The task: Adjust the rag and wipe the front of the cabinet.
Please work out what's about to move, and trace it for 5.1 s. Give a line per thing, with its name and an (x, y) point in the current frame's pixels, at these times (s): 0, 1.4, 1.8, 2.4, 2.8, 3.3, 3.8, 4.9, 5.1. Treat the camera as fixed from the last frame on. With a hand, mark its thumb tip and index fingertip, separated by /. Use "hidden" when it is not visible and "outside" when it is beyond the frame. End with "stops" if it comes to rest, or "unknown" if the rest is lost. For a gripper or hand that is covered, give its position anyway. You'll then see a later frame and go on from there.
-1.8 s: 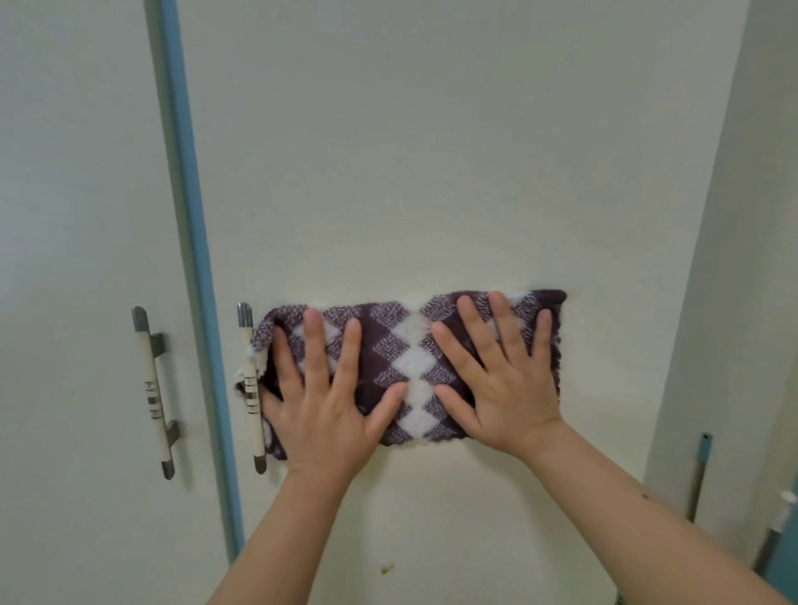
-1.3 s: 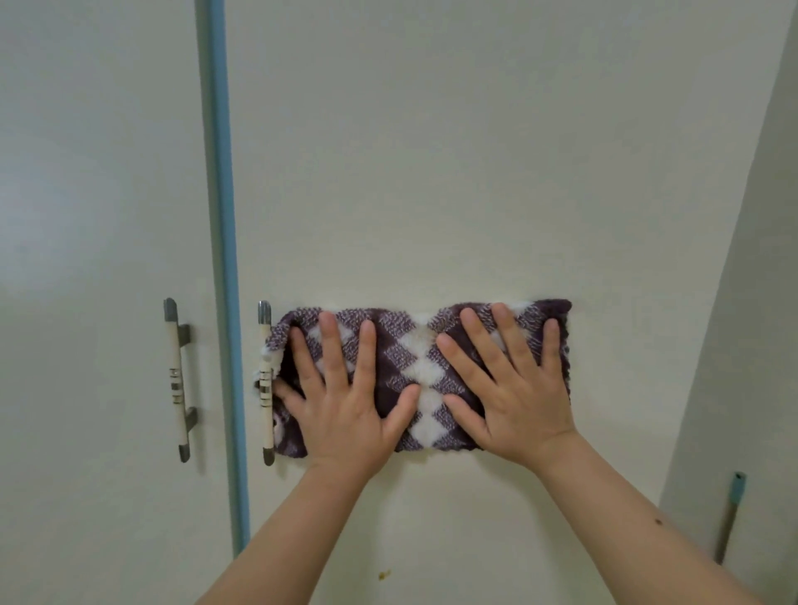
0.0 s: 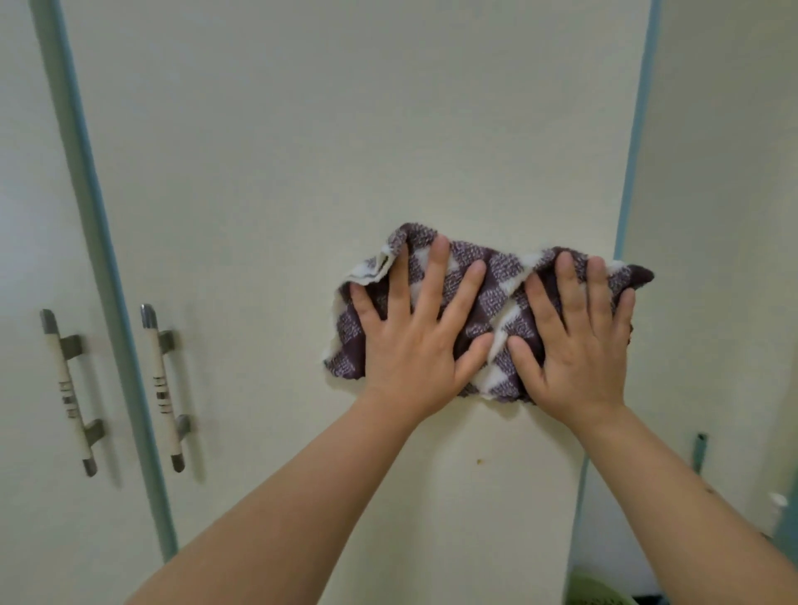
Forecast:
purple and white checkered rag: (489, 319) (363, 368) (366, 431) (378, 546) (365, 543) (281, 500) (272, 472) (389, 555) (457, 557)
left hand: (487, 325)/(468, 256) (349, 383)/(307, 311) (351, 442)/(306, 379) (354, 546)/(313, 488) (343, 550)/(303, 489) (271, 512)/(223, 453) (263, 489)/(208, 433) (390, 569)/(316, 570) (464, 570)/(393, 576)
right hand: (511, 325)/(533, 262) (385, 371)/(380, 310) (389, 436)/(388, 382) (400, 543)/(385, 497) (395, 539)/(369, 494) (312, 497)/(289, 450) (309, 473)/(287, 423) (419, 530)/(370, 509) (484, 534)/(432, 516)

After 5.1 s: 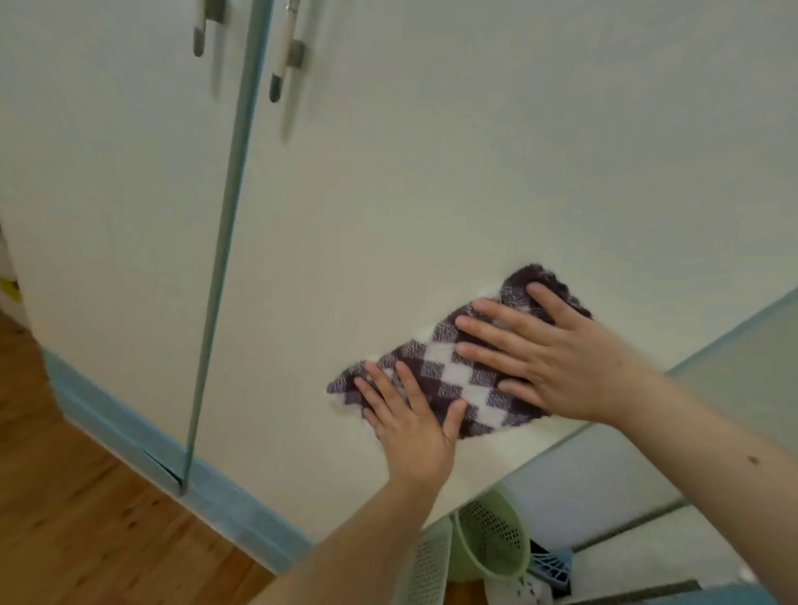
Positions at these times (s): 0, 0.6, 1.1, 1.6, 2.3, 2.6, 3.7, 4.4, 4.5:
purple and white checkered rag: (458, 372) (480, 404) (350, 347) (256, 316) (286, 368) (340, 424) (356, 468) (242, 410) (234, 408)
left hand: (454, 387)/(391, 351) (491, 418)/(424, 389) (354, 362)/(298, 334) (259, 337)/(216, 323) (299, 390)/(251, 370) (348, 440)/(298, 423) (367, 483)/(322, 468) (251, 430)/(219, 415) (242, 427)/(209, 413)
right hand: (498, 370)/(461, 324) (514, 400)/(469, 360) (370, 342)/(342, 306) (267, 312)/(240, 282) (296, 375)/(261, 347) (348, 425)/(318, 398) (368, 466)/(335, 443) (238, 422)/(209, 400) (230, 419)/(202, 396)

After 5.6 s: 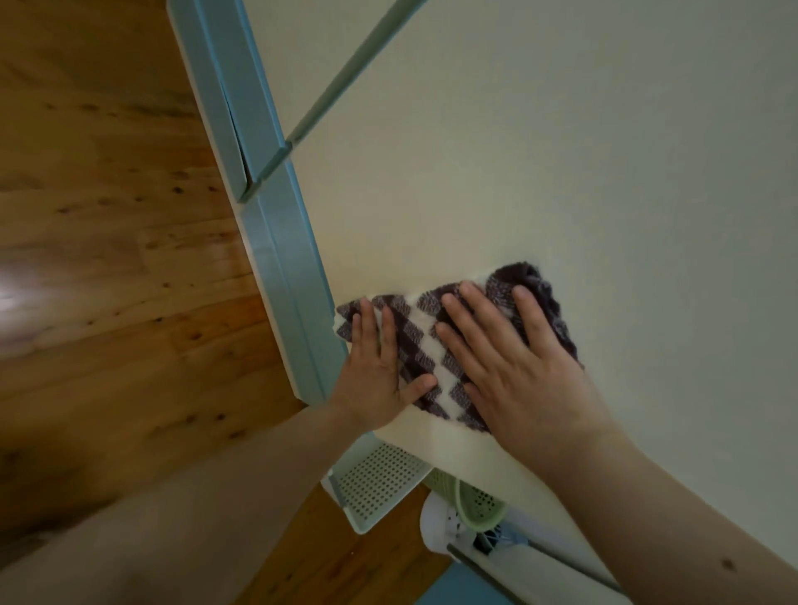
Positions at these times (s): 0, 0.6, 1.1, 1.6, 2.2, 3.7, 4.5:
purple and white checkered rag: (443, 355) (459, 432) (412, 313) (364, 161) (365, 154) (522, 441) outside
left hand: (437, 375)/(392, 304) (458, 464)/(406, 384) (407, 325)/(357, 271) (357, 167)/(309, 128) (350, 167)/(297, 170) (534, 458)/(416, 395) outside/(785, 288)
right hand: (455, 379)/(440, 307) (479, 471)/(461, 399) (419, 328)/(396, 261) (360, 168)/(335, 105) (359, 162)/(333, 95) (556, 482)/(544, 401) outside

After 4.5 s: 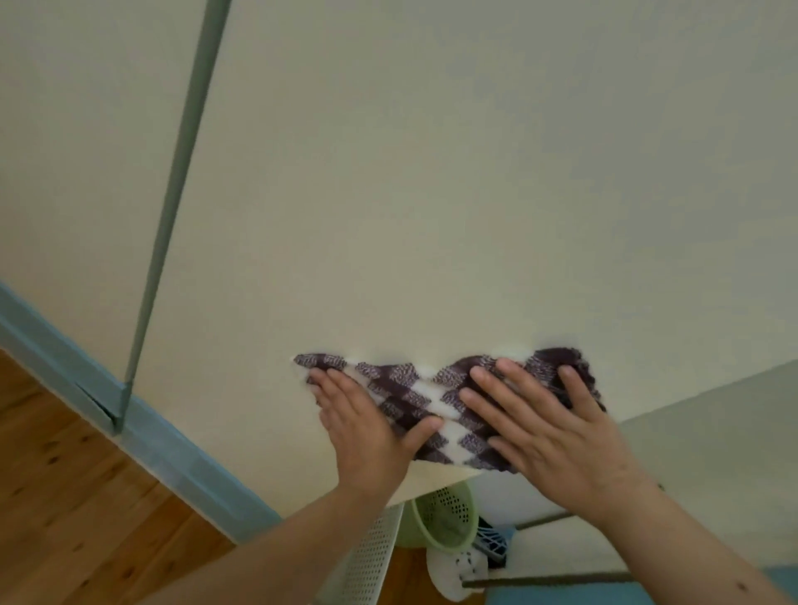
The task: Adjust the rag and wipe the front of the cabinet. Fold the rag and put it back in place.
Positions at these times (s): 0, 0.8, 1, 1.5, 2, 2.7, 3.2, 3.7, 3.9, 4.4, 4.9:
purple and white checkered rag: (446, 409) (699, 137) (765, 77) outside outside outside outside outside outside hidden hidden
left hand: (445, 414)/(326, 364) (693, 43)/outside outside outside outside outside unknown
right hand: (494, 429)/(470, 377) (701, 236)/outside outside outside outside outside outside outside outside unknown

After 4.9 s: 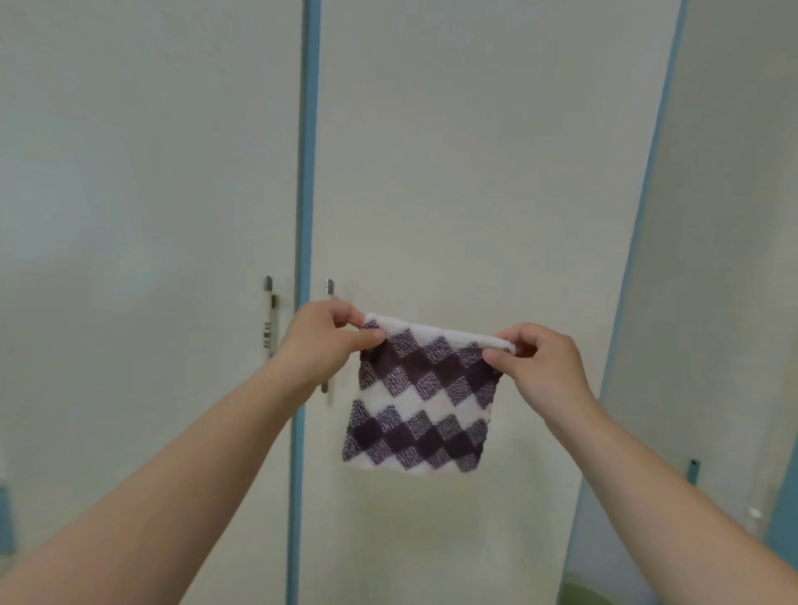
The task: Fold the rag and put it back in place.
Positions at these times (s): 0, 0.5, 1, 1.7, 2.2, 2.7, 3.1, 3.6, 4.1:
purple and white checkered rag: (424, 395) (240, 421) (24, 400) outside outside outside (1, 418) (36, 438) (49, 450)
left hand: (386, 328)/(373, 333) (189, 320)/(173, 336) outside outside outside outside (1, 401)/(7, 401) (39, 413)/(42, 415) (46, 416)/(50, 411)
right hand: (483, 353)/(487, 348) (309, 339)/(306, 343) (92, 324)/(87, 327) (3, 302)/(3, 302) outside (19, 369)/(22, 371) (49, 389)/(50, 390) (86, 408)/(81, 408) (104, 412)/(114, 414)

